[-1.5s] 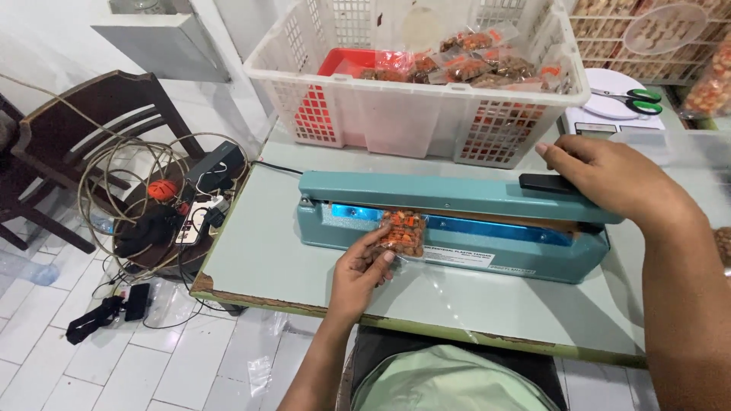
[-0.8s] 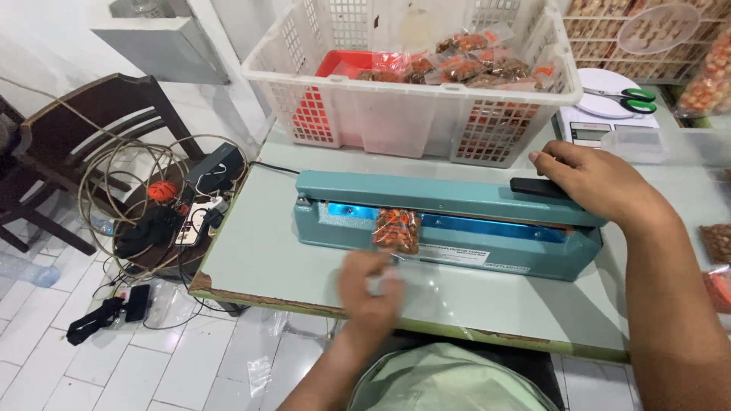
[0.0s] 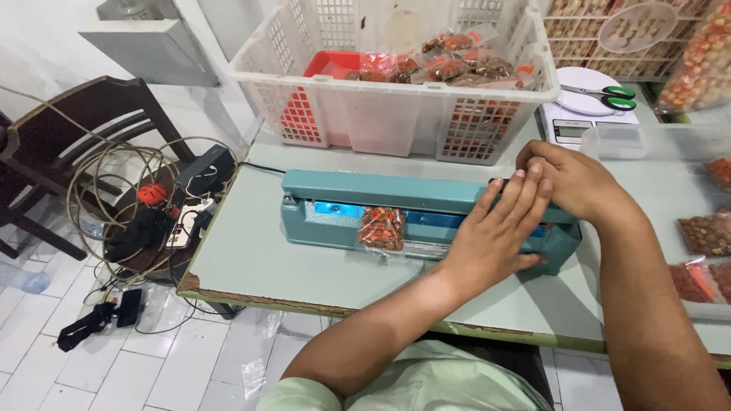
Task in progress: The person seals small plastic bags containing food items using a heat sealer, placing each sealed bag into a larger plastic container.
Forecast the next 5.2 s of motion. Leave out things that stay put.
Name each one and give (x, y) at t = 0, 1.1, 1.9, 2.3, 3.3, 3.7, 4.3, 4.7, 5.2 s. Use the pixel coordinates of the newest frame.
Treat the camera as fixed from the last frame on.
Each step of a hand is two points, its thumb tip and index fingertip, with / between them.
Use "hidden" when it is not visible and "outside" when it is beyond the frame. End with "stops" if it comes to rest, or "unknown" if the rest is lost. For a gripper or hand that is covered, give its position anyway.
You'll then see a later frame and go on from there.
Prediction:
teal heat sealer arm with black handle: (432, 192) (428, 194) (429, 194) (429, 194) (436, 194) (447, 177) (469, 154) stops
left hand: (539, 259)/(549, 183) (543, 258)/(549, 189) (545, 259)/(549, 192) (544, 260)/(549, 191) (382, 243)/(393, 227) stops
right hand: (532, 159)/(524, 174) (531, 162)/(523, 178) (535, 161)/(523, 180) (536, 162)/(523, 180) (535, 152)/(526, 164) (563, 94)/(559, 86) (409, 231)/(382, 214) (374, 191)/(372, 197) (390, 201)/(379, 197)

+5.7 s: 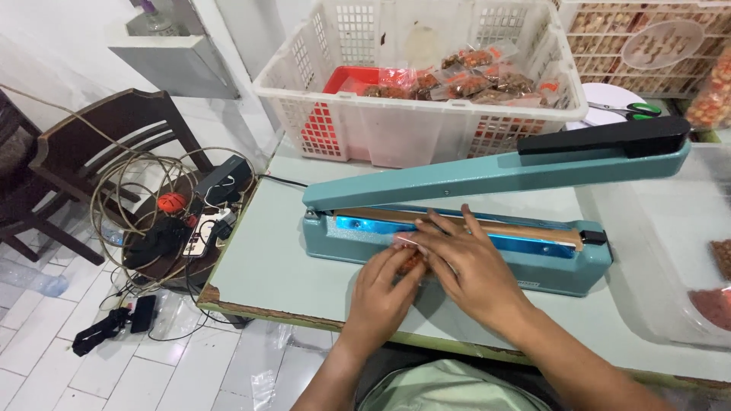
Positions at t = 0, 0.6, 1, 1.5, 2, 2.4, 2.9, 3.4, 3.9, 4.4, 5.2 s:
small clear snack bag with orange label: (409, 256) (469, 291) (471, 303) (476, 305) (470, 303) (448, 283) (479, 258) (469, 292) (478, 303) (473, 312) (465, 299)
left hand: (414, 273)/(423, 263) (457, 323)/(441, 270) (470, 317)/(466, 301) (476, 320)/(472, 306) (465, 314)/(463, 304) (446, 299)/(440, 289) (483, 319)/(468, 288) (456, 274)/(457, 275) (474, 285)/(472, 289) (471, 287)/(471, 297) (445, 275)/(453, 287)
right hand: (424, 255)/(399, 235) (499, 255)/(473, 248) (514, 293)/(505, 236) (493, 292)/(482, 285) (513, 289)/(507, 288) (528, 284)/(532, 285) (488, 290)/(488, 269) (495, 298)/(487, 283) (495, 292)/(487, 282) (498, 293)/(494, 296) (480, 327)/(464, 285)

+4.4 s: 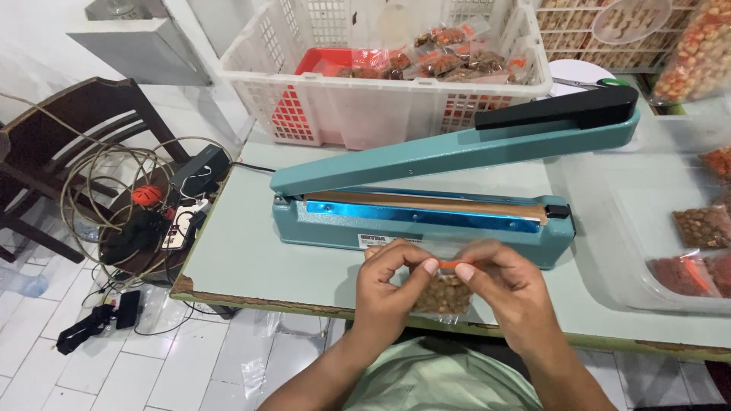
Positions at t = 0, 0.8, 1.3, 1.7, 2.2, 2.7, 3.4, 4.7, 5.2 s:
small clear snack bag with orange label: (443, 288) (436, 276) (636, 214) outside (410, 45) hidden hidden hidden hidden
small clear snack bag with orange label: (681, 275) (681, 275) (681, 275) (681, 275) (681, 275) (681, 275) (682, 272) (418, 250) (434, 258)
left hand: (434, 261)/(435, 271) (410, 252)/(418, 263) (413, 266)/(422, 265) (424, 280)/(426, 279) (432, 291)/(423, 300) (439, 293)/(439, 283) (440, 290)/(439, 285) (419, 266)/(408, 249) (425, 287)/(411, 250)
right hand: (463, 267)/(459, 270) (446, 301)/(432, 262) (615, 161)/(601, 171) outside (585, 0)/(585, 3) (716, 227)/(684, 202) (672, 266)/(679, 248) (441, 274)/(451, 244) (440, 273)/(432, 247)

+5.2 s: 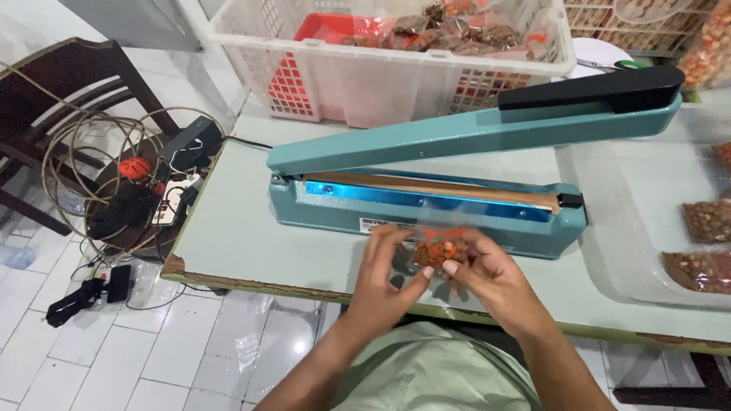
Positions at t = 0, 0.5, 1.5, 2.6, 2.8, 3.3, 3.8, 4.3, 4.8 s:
left hand: (431, 277)/(418, 238) (437, 271)/(430, 247) (434, 263)/(431, 252) (433, 262)/(429, 250) (435, 272)/(427, 258) (435, 274)/(431, 259) (434, 276)/(431, 261) (444, 275)/(433, 273) (444, 272)/(431, 272)
right hand: (447, 263)/(439, 235) (439, 275)/(441, 242) (447, 264)/(442, 248) (445, 263)/(439, 244) (443, 267)/(439, 249) (442, 275)/(441, 253) (442, 274)/(442, 256) stops

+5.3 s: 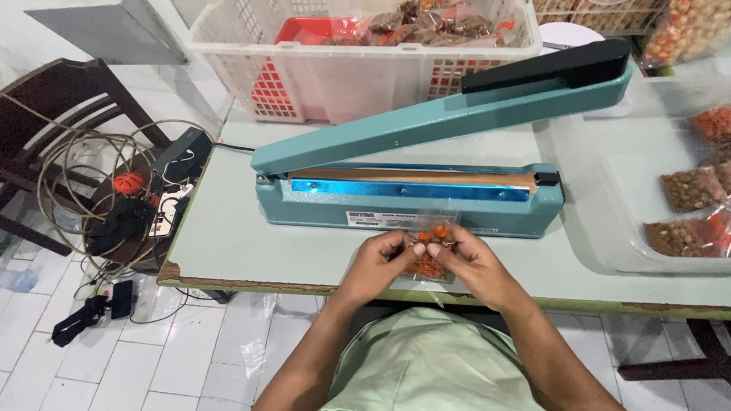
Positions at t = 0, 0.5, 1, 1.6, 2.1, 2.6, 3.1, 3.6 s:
small clear snack bag with orange label: (431, 248) (427, 243) (426, 245) (418, 234) (415, 233) (423, 240) (423, 243) (422, 250)
left hand: (423, 248)/(414, 258) (416, 234)/(426, 236) (428, 247)/(428, 236) (413, 239)/(412, 228) (406, 230)/(406, 227) (411, 237)/(412, 232) (411, 238)/(412, 233) (414, 240)/(417, 237)
right hand: (430, 246)/(422, 229) (436, 239)/(425, 219) (436, 240)/(424, 222) (425, 257)/(426, 220) (427, 242)/(421, 227) (425, 233)/(415, 224) (437, 230)/(426, 221) (433, 239)/(420, 235)

